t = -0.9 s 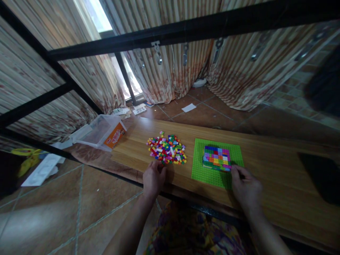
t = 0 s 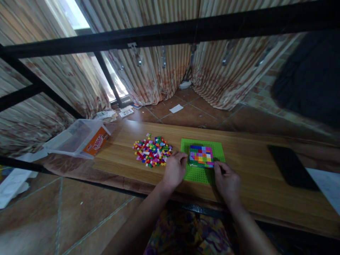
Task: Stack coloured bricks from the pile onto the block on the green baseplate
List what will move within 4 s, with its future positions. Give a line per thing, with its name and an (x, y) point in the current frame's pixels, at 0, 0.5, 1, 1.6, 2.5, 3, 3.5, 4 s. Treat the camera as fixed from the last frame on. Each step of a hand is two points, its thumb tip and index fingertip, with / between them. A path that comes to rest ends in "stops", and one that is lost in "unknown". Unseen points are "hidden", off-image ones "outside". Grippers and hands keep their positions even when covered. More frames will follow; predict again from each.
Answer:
small blue brick: (188, 156) (192, 147) stops
small purple brick: hidden hidden hidden hidden hidden (156, 162) (177, 159) (194, 154)
left hand: (185, 158)/(190, 158) (188, 158)/(191, 146) (188, 157)/(192, 146) (193, 156)/(189, 150) (170, 173)/(170, 169) (156, 167)/(159, 163) (175, 162)/(180, 161) (192, 159)/(194, 156)

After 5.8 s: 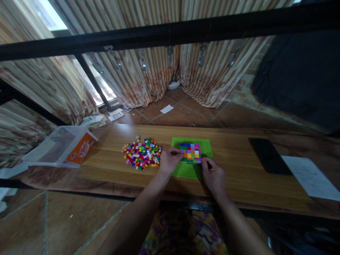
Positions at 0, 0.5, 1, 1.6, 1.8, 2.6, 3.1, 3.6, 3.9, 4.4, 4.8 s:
small dark green brick: hidden hidden hidden (148, 163) (154, 161) (180, 153) (181, 151) (181, 151) (180, 151) hidden hidden
left hand: (182, 155)/(181, 154) (178, 155)/(178, 154) (147, 173)/(148, 171) (152, 167)/(153, 167) (152, 167)/(152, 168) (178, 157)/(182, 153) (180, 158)/(179, 149) (178, 156)/(180, 151) (177, 156)/(179, 150) (178, 154)/(179, 151) (179, 154)/(179, 153)

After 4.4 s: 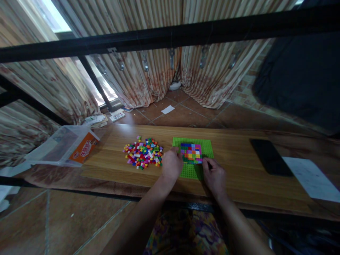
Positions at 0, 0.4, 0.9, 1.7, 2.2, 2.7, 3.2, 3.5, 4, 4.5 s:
lime green brick: hidden hidden hidden hidden hidden hidden (154, 153) (153, 153) (178, 165) (188, 164)
left hand: (179, 154)/(180, 151) (180, 154)/(180, 153) (164, 170)/(166, 167) (116, 159)/(117, 154) stops
right hand: (204, 161)/(201, 161) (204, 161)/(201, 161) (204, 161)/(201, 161) (155, 173)/(152, 174) (148, 165)/(146, 165) (156, 153)/(155, 152) (156, 153)/(155, 153) (155, 153)/(152, 154) (180, 168)/(179, 163) (192, 166)/(190, 164)

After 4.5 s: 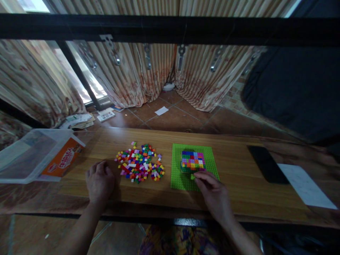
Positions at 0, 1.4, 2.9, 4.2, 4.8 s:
lime green brick: (193, 176) (184, 168) stops
right hand: (197, 179)/(193, 176) (188, 179)/(185, 169) (155, 166)/(151, 164) (140, 155)/(136, 155) (137, 159)/(135, 160)

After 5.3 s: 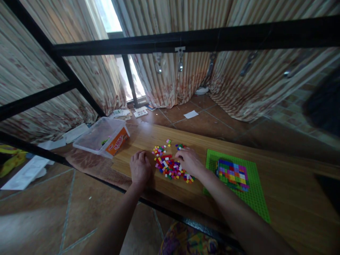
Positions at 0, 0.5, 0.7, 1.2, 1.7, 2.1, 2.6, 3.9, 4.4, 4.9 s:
small lime green brick: hidden (183, 159) (181, 160) (211, 194) (247, 195) (246, 187) (244, 185) hidden hidden hidden
small orange brick: hidden hidden hidden hidden hidden hidden hidden (188, 181) (187, 180) (203, 185)
right hand: (179, 158)/(175, 160) (186, 161)/(181, 159) (181, 160)/(178, 160) (210, 198)/(207, 196) (251, 199)/(247, 195) (253, 191)/(246, 190) (253, 192)/(244, 187) (200, 188)/(195, 186) (191, 181)/(187, 182) (205, 187)/(200, 187)

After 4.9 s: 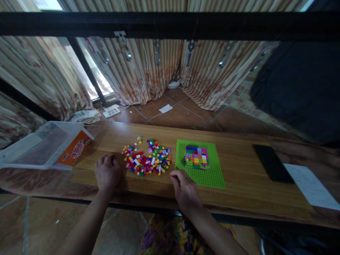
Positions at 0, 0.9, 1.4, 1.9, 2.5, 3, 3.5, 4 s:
small orange brick: (172, 175) (202, 165) (201, 165) (203, 166) hidden hidden hidden hidden
right hand: (174, 176)/(169, 178) (206, 167)/(202, 167) (205, 168)/(202, 167) (205, 166)/(205, 167) (196, 174)/(194, 171) (161, 166)/(157, 165) (167, 153)/(164, 150) (163, 155)/(160, 156)

